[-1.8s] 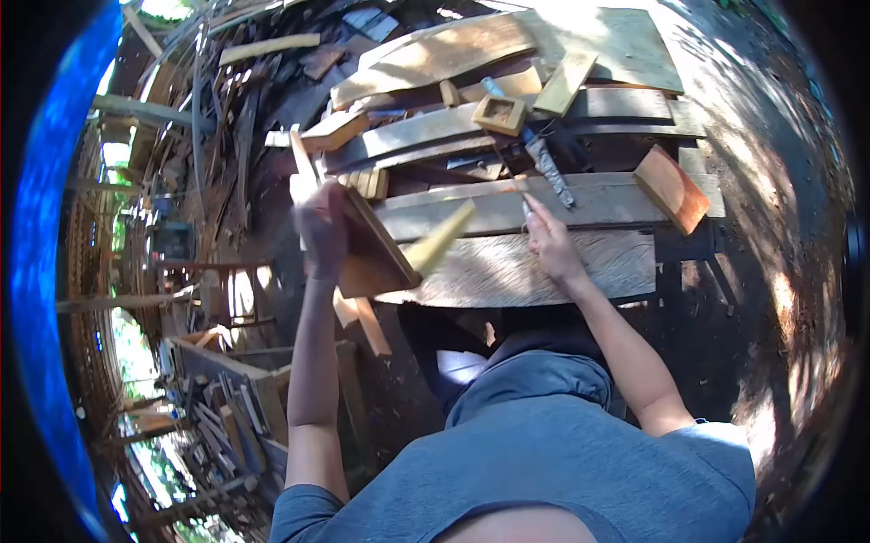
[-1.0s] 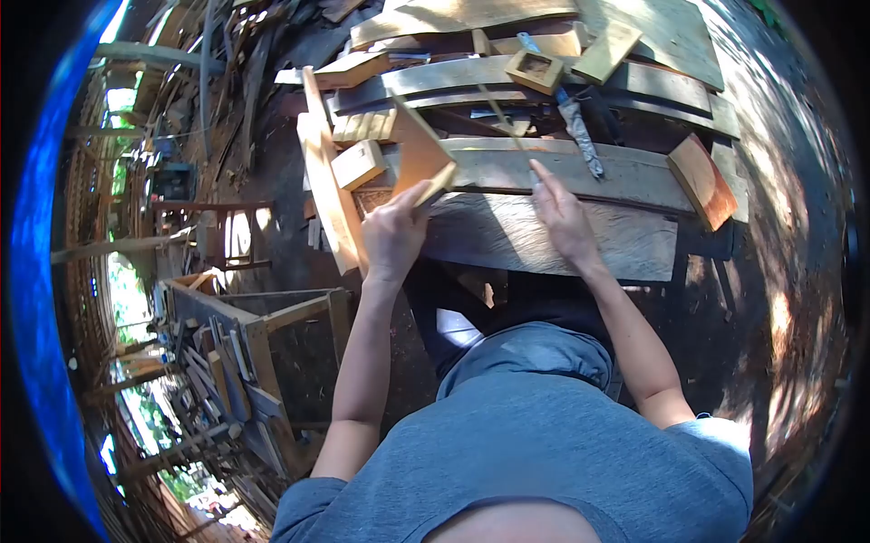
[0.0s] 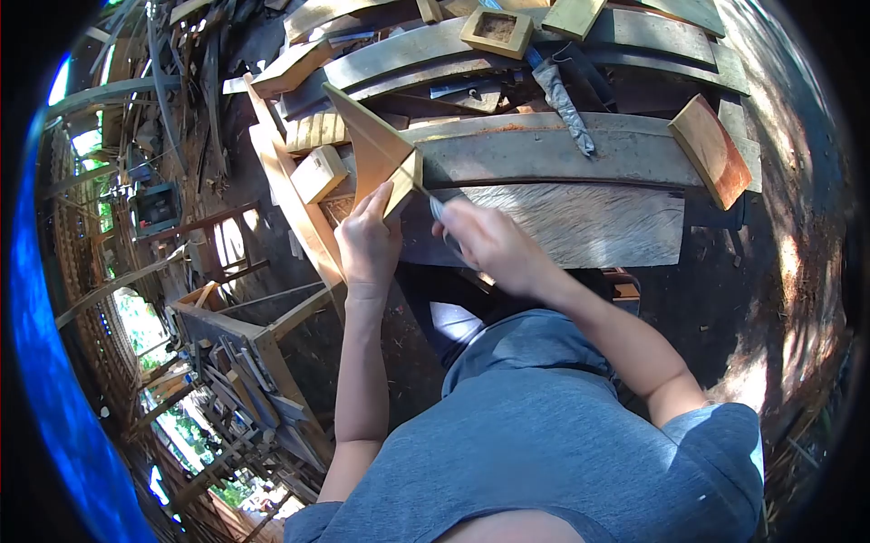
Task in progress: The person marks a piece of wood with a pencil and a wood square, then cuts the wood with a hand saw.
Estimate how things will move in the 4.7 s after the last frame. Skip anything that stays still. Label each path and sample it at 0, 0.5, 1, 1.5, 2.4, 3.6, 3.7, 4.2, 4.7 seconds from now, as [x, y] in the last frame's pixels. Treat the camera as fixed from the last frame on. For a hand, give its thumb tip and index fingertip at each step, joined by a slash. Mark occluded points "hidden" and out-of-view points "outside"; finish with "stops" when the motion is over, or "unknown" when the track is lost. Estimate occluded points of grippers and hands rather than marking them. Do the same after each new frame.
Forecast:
angled wooden bracket: [379, 152] [374, 153] [378, 153] [365, 126] [413, 64] [420, 65] stops
thin metal file with pale handle: [411, 179] [377, 146] [407, 188] [414, 155] [464, 91] [453, 100] [448, 83] [451, 113] [458, 89]
left hand: [391, 218]/[389, 183] [382, 216]/[382, 180] [385, 214]/[383, 184] [379, 186]/[372, 156] [434, 106]/[427, 80] [430, 112]/[428, 93] stops
right hand: [445, 209]/[448, 235] [421, 180]/[427, 198] [454, 235]/[453, 256] [430, 166]/[422, 196] [482, 109]/[469, 132] [474, 125]/[474, 143] [472, 114]/[471, 129] [479, 149]/[467, 171] [460, 104]/[453, 135]

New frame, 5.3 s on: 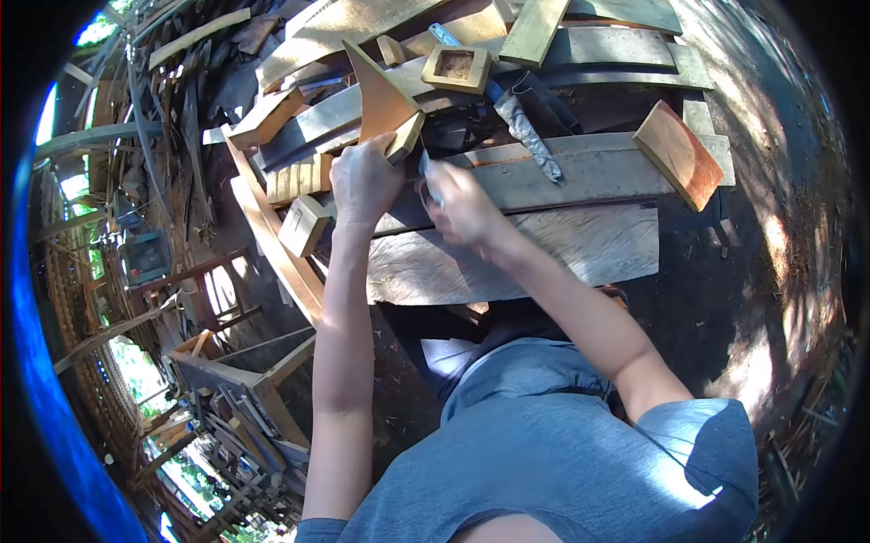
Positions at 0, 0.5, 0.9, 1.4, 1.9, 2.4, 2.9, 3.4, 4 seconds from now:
thin metal file with pale handle: [420, 143] [420, 138] [416, 154] [420, 136] [417, 131] [409, 140] [426, 133] [413, 161] [425, 132]
right hand: [431, 162]/[422, 192] [425, 154]/[422, 184] [422, 181]/[414, 206] [425, 161]/[414, 189] [416, 154]/[407, 182] [411, 189]/[397, 213] [430, 154]/[422, 183] [423, 183]/[415, 213] [427, 140]/[421, 172]

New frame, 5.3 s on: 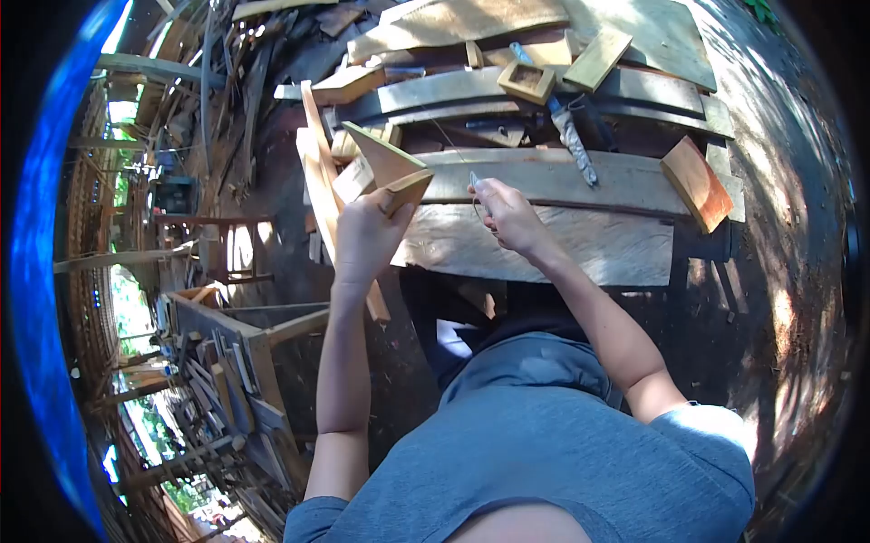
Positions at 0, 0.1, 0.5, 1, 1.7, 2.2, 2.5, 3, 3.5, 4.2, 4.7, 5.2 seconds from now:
angled wooden bracket: [393, 171] [409, 180] [420, 161] [429, 155] [426, 157] [426, 190] [428, 194] [430, 196] [417, 199] [410, 213] [456, 182] [473, 176]
thin metal file with pale handle: [455, 153] [455, 164] [464, 169] [463, 174] [459, 159] [442, 153] [442, 154] [445, 159] [450, 158] [440, 145] [484, 127] [484, 132]
left hand: [409, 204]/[401, 196] [431, 215]/[425, 200] [450, 190]/[446, 173] [447, 185]/[446, 166] [445, 184]/[438, 173] [429, 166]/[427, 170] [428, 167]/[425, 174] [431, 169]/[425, 177] [419, 167]/[415, 170] [401, 134]/[409, 133] [468, 205]/[454, 146] [494, 193]/[467, 143]
right hand: [479, 182]/[470, 195] [480, 202]/[477, 214] [494, 206]/[502, 212] [477, 212]/[485, 226] [471, 200]/[479, 210] [456, 208]/[465, 215] [455, 198]/[460, 206] [456, 217]/[460, 220] [465, 200]/[466, 219] [446, 224]/[448, 205] [505, 174]/[505, 166] [515, 181]/[515, 176]

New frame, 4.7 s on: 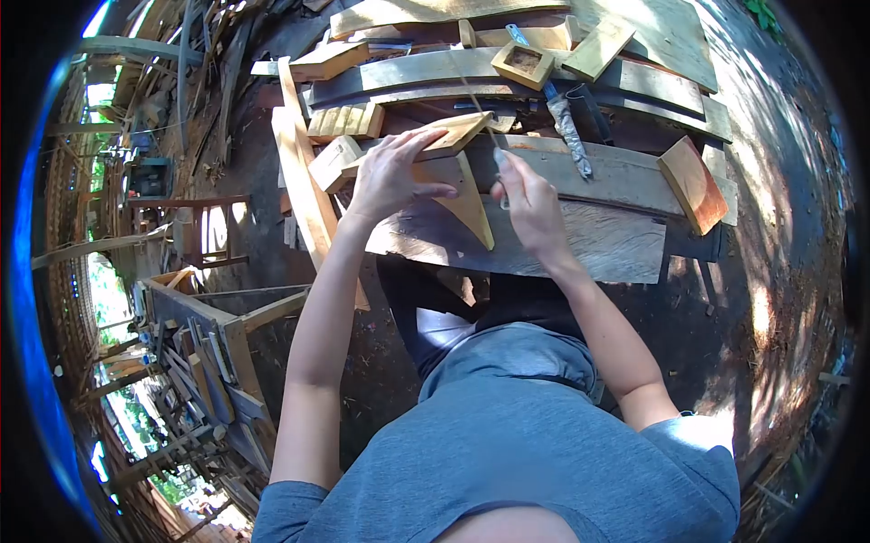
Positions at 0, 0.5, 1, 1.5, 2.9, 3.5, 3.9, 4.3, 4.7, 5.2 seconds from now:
angled wooden bracket: [443, 168] [461, 162] [460, 161] [464, 161] [452, 157] [455, 155] [456, 153] [455, 156] stops
thin metal file with pale handle: [478, 111] [477, 117] [481, 115] [484, 135] [454, 127] [459, 117] [466, 122] [466, 123] [467, 119] [493, 110]
left hand: [456, 193]/[443, 130] [484, 182]/[457, 127] [484, 180]/[444, 129] [479, 177]/[445, 128] [490, 177]/[406, 129] unknown
right hand: [499, 163]/[498, 154] [508, 171]/[508, 165] [504, 166]/[516, 172] [510, 195]/[522, 206] [520, 155]/[531, 155] [510, 143]/[522, 143] [518, 147]/[529, 146] [526, 152]/[532, 157] [516, 156]/[522, 156] [528, 146]/[534, 148]

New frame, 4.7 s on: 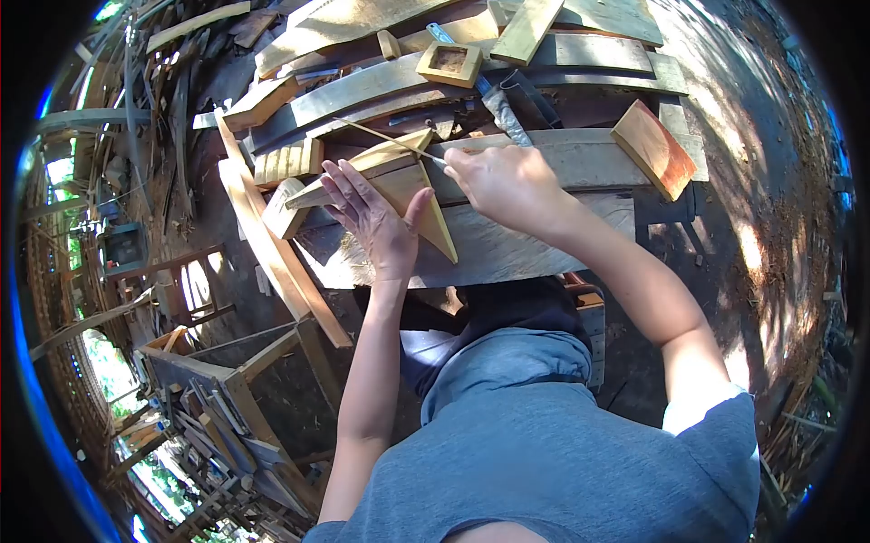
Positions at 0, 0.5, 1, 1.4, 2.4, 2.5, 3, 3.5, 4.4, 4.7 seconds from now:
angled wooden bracket: [394, 183] [394, 186] [392, 225] [392, 219] [403, 216] [403, 215] [401, 215] [396, 217] [346, 235] [355, 243]
thin metal file with pale handle: [396, 141] [424, 123] [420, 136] [387, 182] [378, 159] [377, 146] [369, 155] [366, 176] [378, 156] [339, 206]
right hand: [455, 168]/[461, 165] [468, 152]/[475, 151] [471, 185]/[475, 185] [454, 223]/[464, 220] [435, 190]/[450, 186] [411, 170]/[424, 166] [432, 155]/[431, 151] [440, 174]/[448, 170] [425, 177]/[440, 178] [405, 233]/[419, 223]

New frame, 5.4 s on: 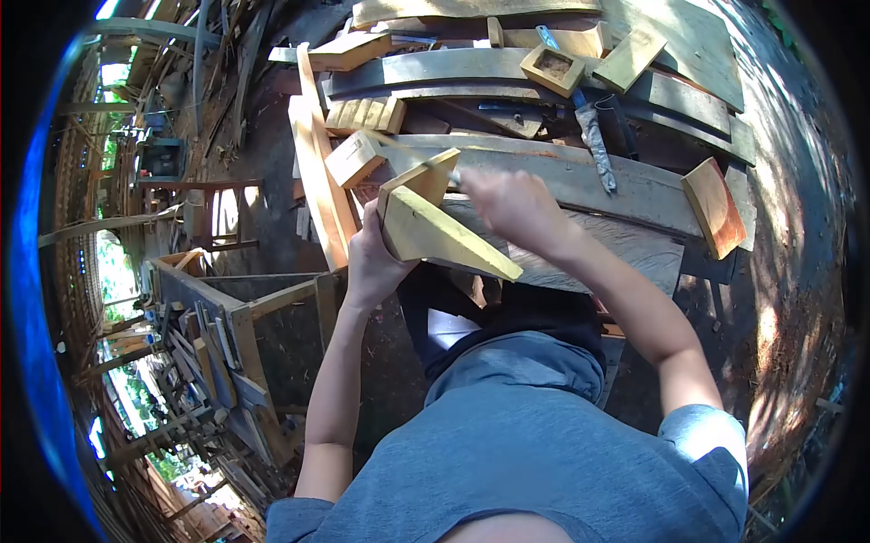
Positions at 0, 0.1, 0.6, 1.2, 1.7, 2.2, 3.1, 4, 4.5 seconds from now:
angled wooden bracket: [426, 220] [424, 215] [406, 198] [444, 222] [442, 211] [442, 213] [447, 223] stops
thin metal file with pale handle: [411, 155] [402, 168] [384, 165] [421, 164] [450, 151] [459, 168] [433, 148] [421, 152] [439, 172]
right hand: [471, 193]/[479, 188] [471, 208]/[477, 201] [464, 206]/[453, 187] [503, 208]/[500, 200] [474, 170]/[487, 171] [495, 191]/[505, 190] [485, 187]/[491, 181] [483, 187]/[487, 183] [487, 200]/[496, 194]

